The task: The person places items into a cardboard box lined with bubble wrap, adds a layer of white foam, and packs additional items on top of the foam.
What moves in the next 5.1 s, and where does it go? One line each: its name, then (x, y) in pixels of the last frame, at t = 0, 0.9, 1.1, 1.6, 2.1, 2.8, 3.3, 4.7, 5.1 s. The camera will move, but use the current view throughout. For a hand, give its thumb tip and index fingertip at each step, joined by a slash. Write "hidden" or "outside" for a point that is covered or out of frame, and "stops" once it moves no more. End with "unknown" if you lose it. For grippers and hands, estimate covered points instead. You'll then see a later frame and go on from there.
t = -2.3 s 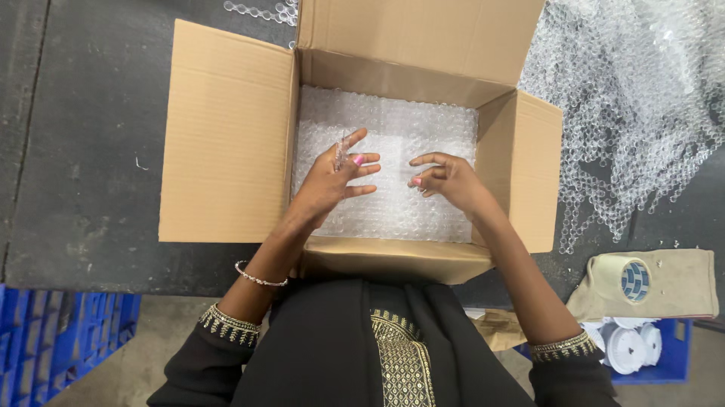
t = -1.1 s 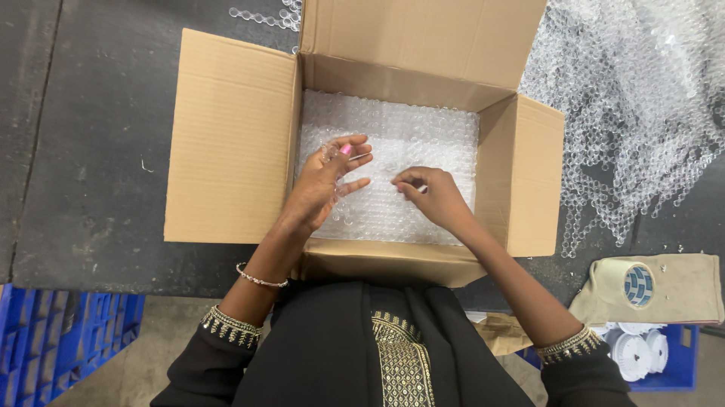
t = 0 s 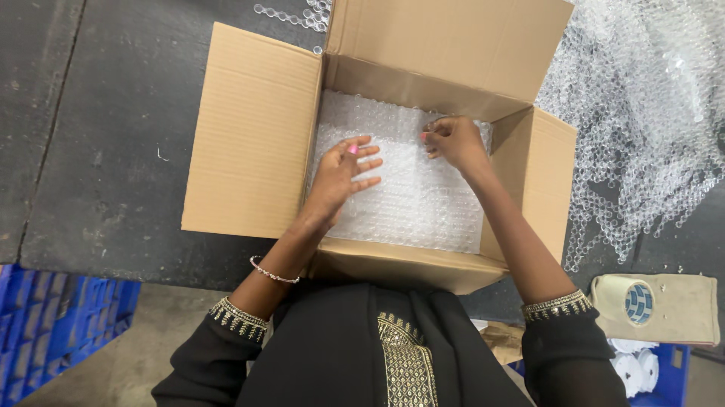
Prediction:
bunch of clear plastic ring strips: (343, 166) (353, 176) (357, 178) (474, 144) hidden hidden hidden hidden hidden
bunch of clear plastic ring strips: hidden hidden hidden hidden hidden hidden hidden (530, 72) (564, 77)
right hand: (426, 136)/(426, 133) (356, 177)/(351, 172) (364, 177)/(363, 178) (475, 138)/(474, 139) (413, 189)/(429, 145) (447, 162)/(456, 128) (555, 157)/(589, 136) (513, 83)/(531, 78) (565, 62)/(553, 72)

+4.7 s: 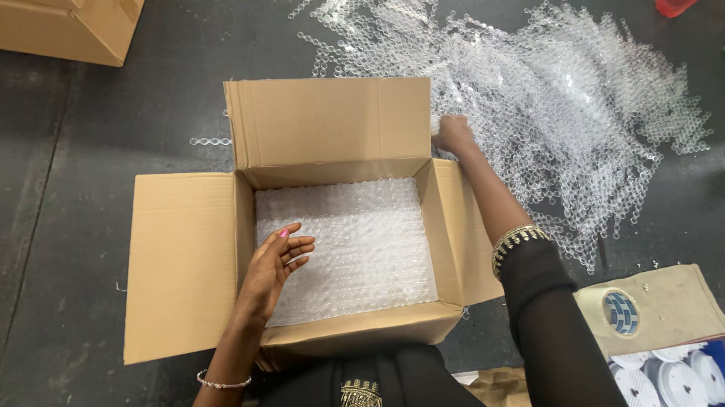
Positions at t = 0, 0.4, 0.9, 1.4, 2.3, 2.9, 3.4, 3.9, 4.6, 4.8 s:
bunch of clear plastic ring strips: (442, 124) (464, 123) (487, 124) (309, 309) (327, 344) (322, 337) (298, 331) (285, 292) (304, 258) (336, 329)
left hand: (282, 233)/(299, 228) (284, 235)/(301, 229) (286, 237)/(297, 229) (260, 253)/(306, 216) (310, 290)/(359, 290) (291, 319)/(349, 274) (279, 274)/(293, 281) (259, 253)/(260, 245) (311, 247)/(318, 238) (360, 295)/(365, 302)
right hand: (431, 137)/(445, 128) (458, 112)/(454, 121) (486, 92)/(481, 104) (319, 327)/(316, 338) (313, 360)/(315, 368) (312, 356)/(323, 372) (301, 313)/(284, 337) (320, 265)/(300, 277) (339, 240)/(308, 240) (381, 236)/(356, 214)

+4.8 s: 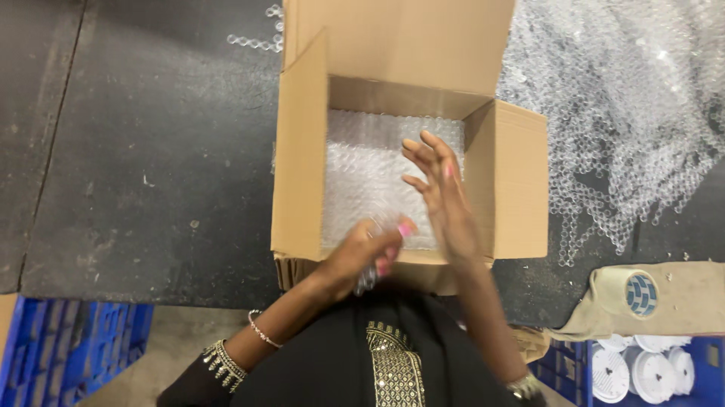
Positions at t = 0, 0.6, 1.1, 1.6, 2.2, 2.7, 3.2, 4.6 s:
bunch of clear plastic ring strips: (374, 258) (365, 245) (343, 234) (304, 225) (286, 237) stops
left hand: (405, 229)/(406, 238) (358, 192)/(371, 192) (341, 192)/(363, 182) (308, 191)/(323, 178) (293, 201)/(308, 191) stops
right hand: (446, 171)/(416, 146) (396, 204)/(390, 203) (342, 215)/(345, 217) (355, 165)/(353, 173) (302, 123)/(311, 131) (324, 119)/(324, 126) (326, 121)/(329, 128) (317, 170)/(304, 132)

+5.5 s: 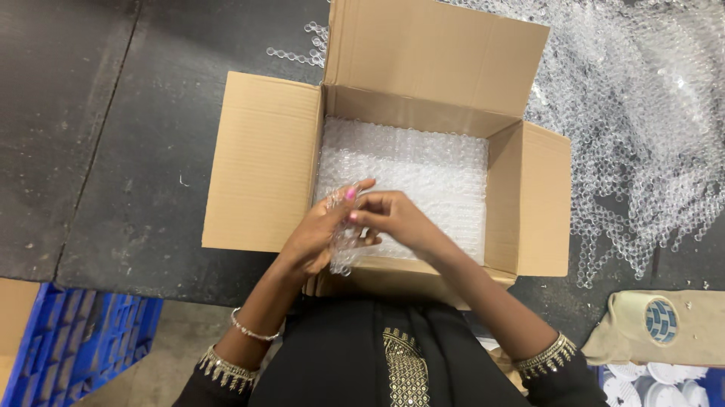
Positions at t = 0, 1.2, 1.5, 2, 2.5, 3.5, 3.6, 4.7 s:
bunch of clear plastic ring strips: (344, 232) (339, 221) (339, 214) (315, 163) (266, 184) (435, 192) (442, 203) hidden
left hand: (353, 191)/(374, 185) (345, 190)/(359, 186) (347, 179)/(363, 169) (321, 130)/(344, 123) (254, 137)/(280, 120) (451, 162)/(456, 172) (449, 177)/(458, 183) (424, 194)/(415, 169)
right hand: (354, 216)/(352, 221) (394, 141)/(396, 133) (378, 176)/(372, 176) (352, 170)/(348, 173) (334, 212)/(338, 215) (440, 192)/(436, 190) (446, 201)/(443, 199) (465, 222)/(466, 210)

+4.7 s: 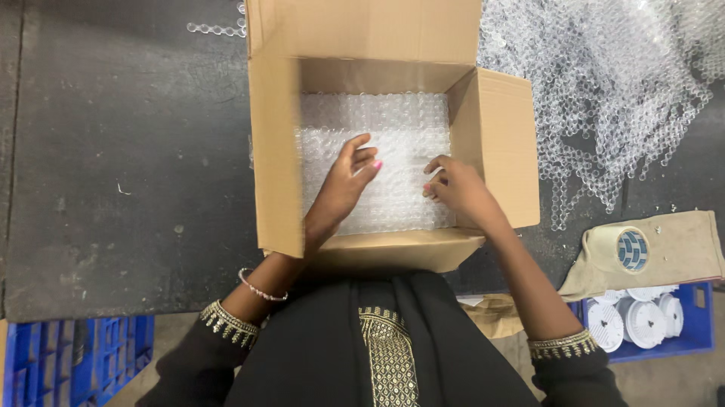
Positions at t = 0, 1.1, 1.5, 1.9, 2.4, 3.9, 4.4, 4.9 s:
bunch of clear plastic ring strips: hidden hidden hidden hidden (545, 106) (385, 131) (399, 150) (368, 239)
left hand: (379, 164)/(368, 138) (245, 176)/(251, 166) (241, 177)/(247, 168) (243, 176)/(249, 166) (243, 176)/(249, 166) (373, 83)/(389, 68) (301, 75)/(328, 71) (373, 210)/(387, 206)
right hand: (429, 186)/(428, 174) (523, 138)/(570, 123) (531, 128)/(551, 135) (520, 110)/(548, 118) (524, 111)/(537, 121) (394, 145)/(382, 139) (397, 143)/(383, 137) (370, 253)/(352, 252)

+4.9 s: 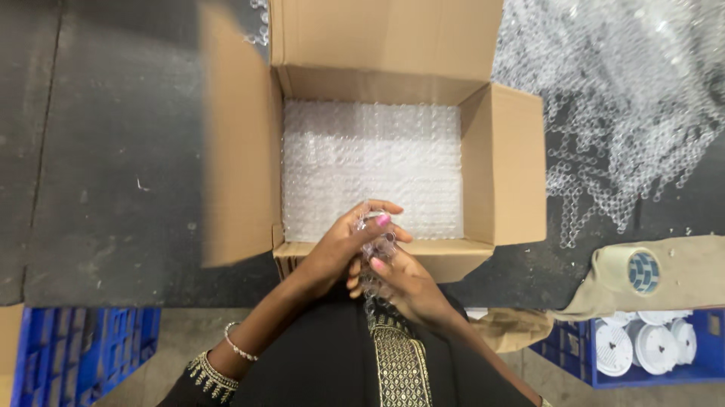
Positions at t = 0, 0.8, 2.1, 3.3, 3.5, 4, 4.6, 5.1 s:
bunch of clear plastic ring strips: (376, 246) (374, 273) (348, 226) (322, 213) (333, 179) (301, 161) (300, 176) (257, 153)
left hand: (384, 219)/(397, 214) (374, 237)/(385, 238) (337, 193)/(341, 182) (332, 189)/(337, 180) (351, 176)/(351, 163) (324, 168)/(317, 142) (319, 182)/(322, 165) (281, 159)/(279, 138)
right hand: (378, 260)/(359, 259) (376, 289)/(364, 286) (420, 262)/(420, 266) (441, 185)/(437, 182) (371, 187)/(363, 162) (327, 176)/(326, 160) (338, 166)/(339, 157) (333, 212)/(330, 172)

